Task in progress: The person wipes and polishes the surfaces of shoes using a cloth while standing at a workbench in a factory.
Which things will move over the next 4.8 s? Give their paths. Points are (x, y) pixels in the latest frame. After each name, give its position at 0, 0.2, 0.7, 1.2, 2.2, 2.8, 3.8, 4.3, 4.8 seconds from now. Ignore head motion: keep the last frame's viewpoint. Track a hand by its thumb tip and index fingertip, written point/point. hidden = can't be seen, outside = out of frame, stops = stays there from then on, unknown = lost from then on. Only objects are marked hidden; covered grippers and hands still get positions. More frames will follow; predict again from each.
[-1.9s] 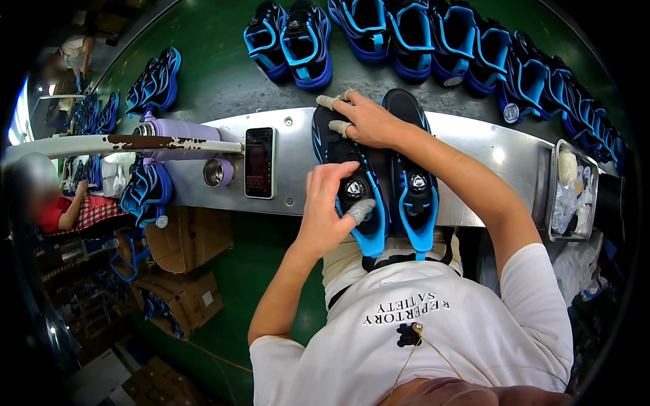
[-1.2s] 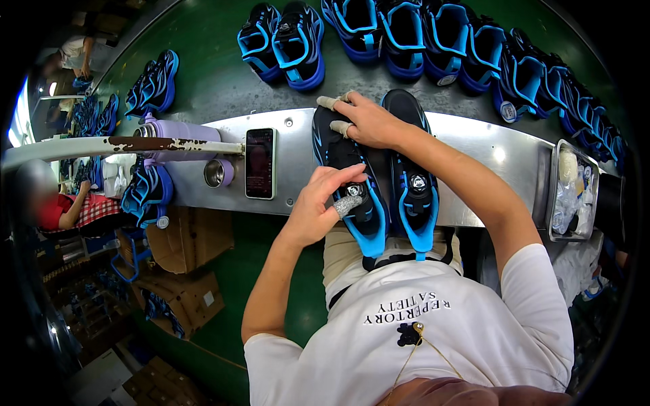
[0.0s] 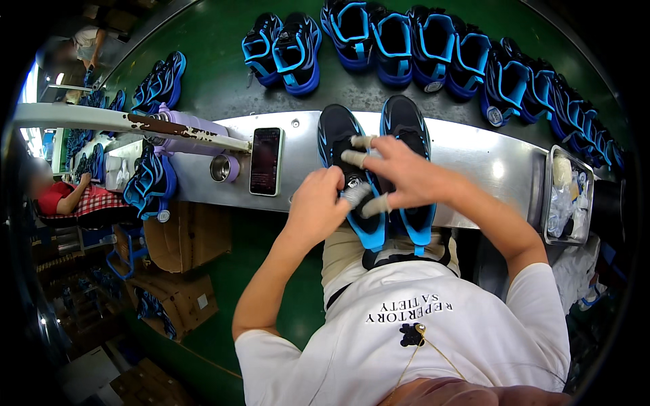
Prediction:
black and blue sneaker: (408, 162) (408, 162) (408, 162) (408, 162) (408, 162) (408, 162) (423, 174) (420, 166) (417, 172)
black and blue sneaker: (348, 32) (348, 32) (348, 32) (348, 32) (348, 32) (348, 32) (348, 32) (348, 32) (299, 28)
black and blue sneaker: (392, 46) (392, 46) (392, 46) (392, 46) (392, 46) (392, 46) (392, 46) (392, 46) (350, 31)
left hand: (343, 187)/(339, 180) (350, 191)/(341, 182) (352, 198)/(343, 187) (346, 225)/(357, 214) (358, 216)/(368, 203) (386, 235)/(401, 225) (417, 214)/(427, 196) (418, 247)/(435, 213) (415, 247)/(418, 227)
right hand: (371, 203)/(349, 151) (364, 204)/(344, 157) (371, 201)/(349, 155) (371, 199)/(343, 176) (365, 192)/(352, 175) (419, 134)/(411, 124) (408, 176)/(397, 152) (331, 62)/(336, 40) (331, 67)/(342, 51)

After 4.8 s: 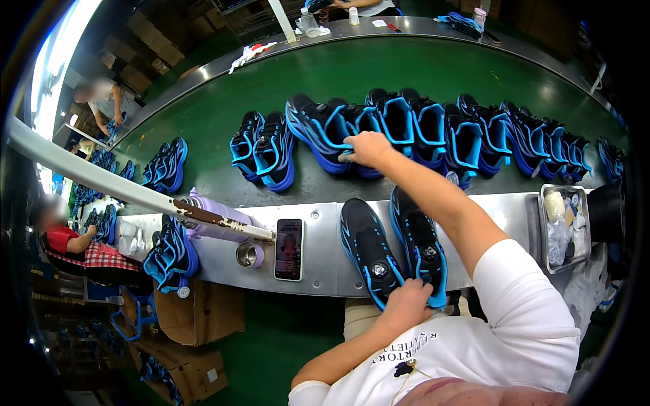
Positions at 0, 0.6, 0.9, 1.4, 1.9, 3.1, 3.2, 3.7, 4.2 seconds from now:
black and blue sneaker: (372, 252) (347, 224) (310, 151) (305, 153) stops
black and blue sneaker: (420, 247) (410, 232) (365, 157) (354, 155) stops
black and blue sneaker: (320, 132) (421, 150) (459, 183) (392, 249) (395, 252) (399, 249) stops
black and blue sneaker: (361, 134) (448, 132) (482, 165) (443, 242) (452, 263) (461, 274) (463, 275) (465, 275) (469, 272)
left hand: (425, 310)/(426, 293) (388, 284)/(394, 270) (339, 194)/(342, 180) (377, 284)/(373, 250) (382, 262)/(398, 238) (406, 268)/(418, 241) (406, 265)/(414, 245) (404, 270)/(415, 256) (405, 275)/(425, 255)
right hand: (341, 161)/(350, 145) (456, 158)/(463, 165) (497, 210)/(507, 211) (427, 316)/(413, 299) (437, 257)/(430, 239) (440, 289)/(438, 263) (446, 281)/(437, 263) (455, 280)/(446, 267) (460, 278)/(454, 263)

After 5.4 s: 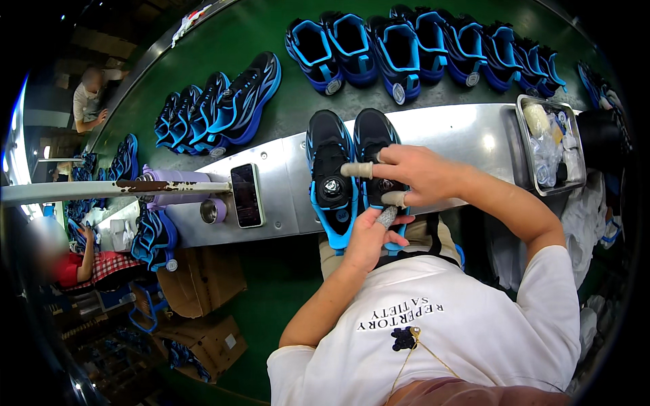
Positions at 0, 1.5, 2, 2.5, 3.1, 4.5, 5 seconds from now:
black and blue sneaker: (380, 171) (390, 172) (397, 169) (401, 167) (410, 171) (425, 168) (426, 169)
left hand: (389, 215)/(401, 202) (398, 213)/(410, 206) (406, 217)/(418, 208) (418, 216)/(429, 206) (409, 192)/(401, 184) (439, 210)/(443, 198) (438, 206)/(438, 198)
right hand: (388, 193)/(350, 175) (399, 196)/(361, 176) (410, 197)/(371, 189) (415, 197)/(383, 172) (424, 202)/(413, 148) (435, 194)/(423, 175) (412, 146)/(401, 136)

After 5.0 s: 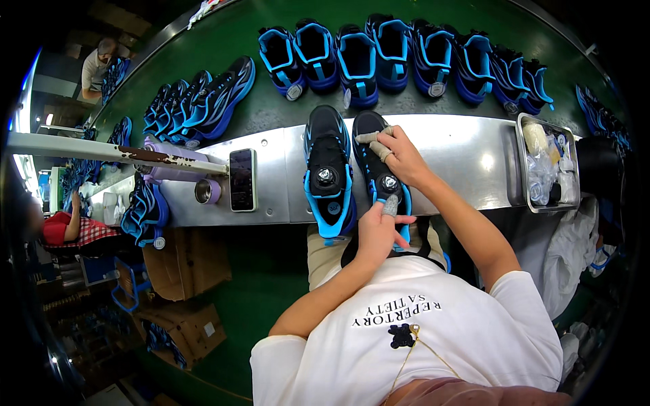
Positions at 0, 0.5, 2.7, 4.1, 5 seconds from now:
black and blue sneaker: (328, 171) (333, 171) (355, 170) (366, 170) (372, 165)
black and blue sneaker: (381, 173) (423, 171) stops
left hand: (391, 210)/(396, 203) (340, 183)/(334, 165) (365, 178)/(352, 164) (372, 182)/(374, 166) (374, 183)/(367, 171)
right hand: (371, 148)/(363, 138) (348, 133)/(342, 120) (343, 125)/(334, 102) (353, 122)/(343, 102) (384, 196)/(368, 145)

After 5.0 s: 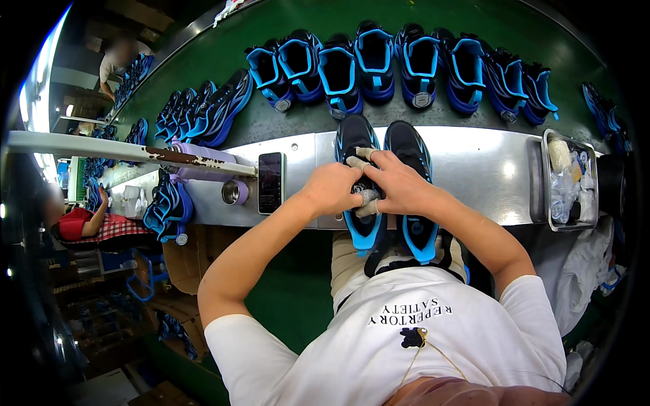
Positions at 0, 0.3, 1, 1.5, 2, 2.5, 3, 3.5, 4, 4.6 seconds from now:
black and blue sneaker: (360, 181) (363, 181) (373, 180) (380, 178) (384, 177) (387, 175) (391, 175) (398, 167) (385, 149) (329, 66)
black and blue sneaker: (412, 185) (412, 185) (412, 185) (412, 185) (412, 185) (412, 185) (412, 185) (447, 183) (422, 194) (373, 63)
black and blue sneaker: (269, 76) (269, 76) (269, 76) (269, 76) (269, 76) (269, 76) (269, 76) (269, 76) (269, 76) (257, 62)
black and blue sneaker: (339, 76) (339, 76) (339, 76) (339, 76) (339, 76) (339, 76) (339, 76) (339, 70) (398, 53) (458, 54)
black and blue sneaker: (375, 62) (375, 62) (375, 62) (375, 62) (375, 62) (375, 62) (375, 62) (374, 45) (424, 37) (480, 45)
left hand: (357, 200)/(352, 187) (361, 201)/(356, 185) (362, 222)/(371, 212) (372, 212)/(385, 205) (377, 211)/(391, 203) (381, 209)/(392, 202) (396, 211)/(401, 195) (443, 227)/(438, 175) (390, 207)/(406, 170) (288, 97)/(275, 77)
right hand: (366, 214)/(352, 162) (377, 203)/(359, 162) (381, 208)/(362, 185) (394, 190)/(375, 172) (400, 191)/(385, 174) (403, 191)/(388, 175) (407, 186)/(395, 172) (337, 103)/(339, 69) (439, 69)/(422, 56) (488, 108)/(481, 94)

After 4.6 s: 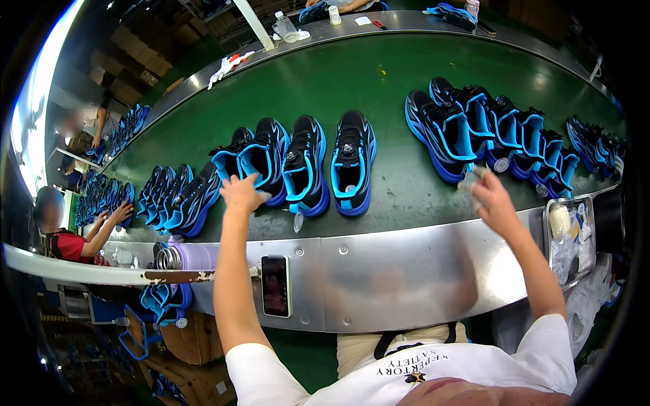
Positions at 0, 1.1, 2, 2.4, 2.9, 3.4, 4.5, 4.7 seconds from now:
black and blue sneaker: (234, 162) (373, 297) (385, 305) (384, 309) (385, 311) (393, 310) (399, 316) (399, 316)
black and blue sneaker: (266, 160) (434, 305) (437, 299) (439, 297) (440, 314) (448, 305) (453, 297) (456, 299)
left hand: (267, 197)/(254, 175) (409, 345)/(416, 329) (385, 321)/(403, 308) (394, 316)/(409, 298) (402, 312)/(408, 302) (397, 322)/(409, 306) (460, 324)/(468, 314) (463, 323)/(470, 314)
right hand: (473, 198)/(464, 185) (445, 326)/(440, 287) (449, 301)/(434, 285) (458, 311)/(439, 297) (457, 320)/(438, 314) (453, 318)/(446, 304) (465, 319)/(433, 314) (471, 312)/(441, 307)

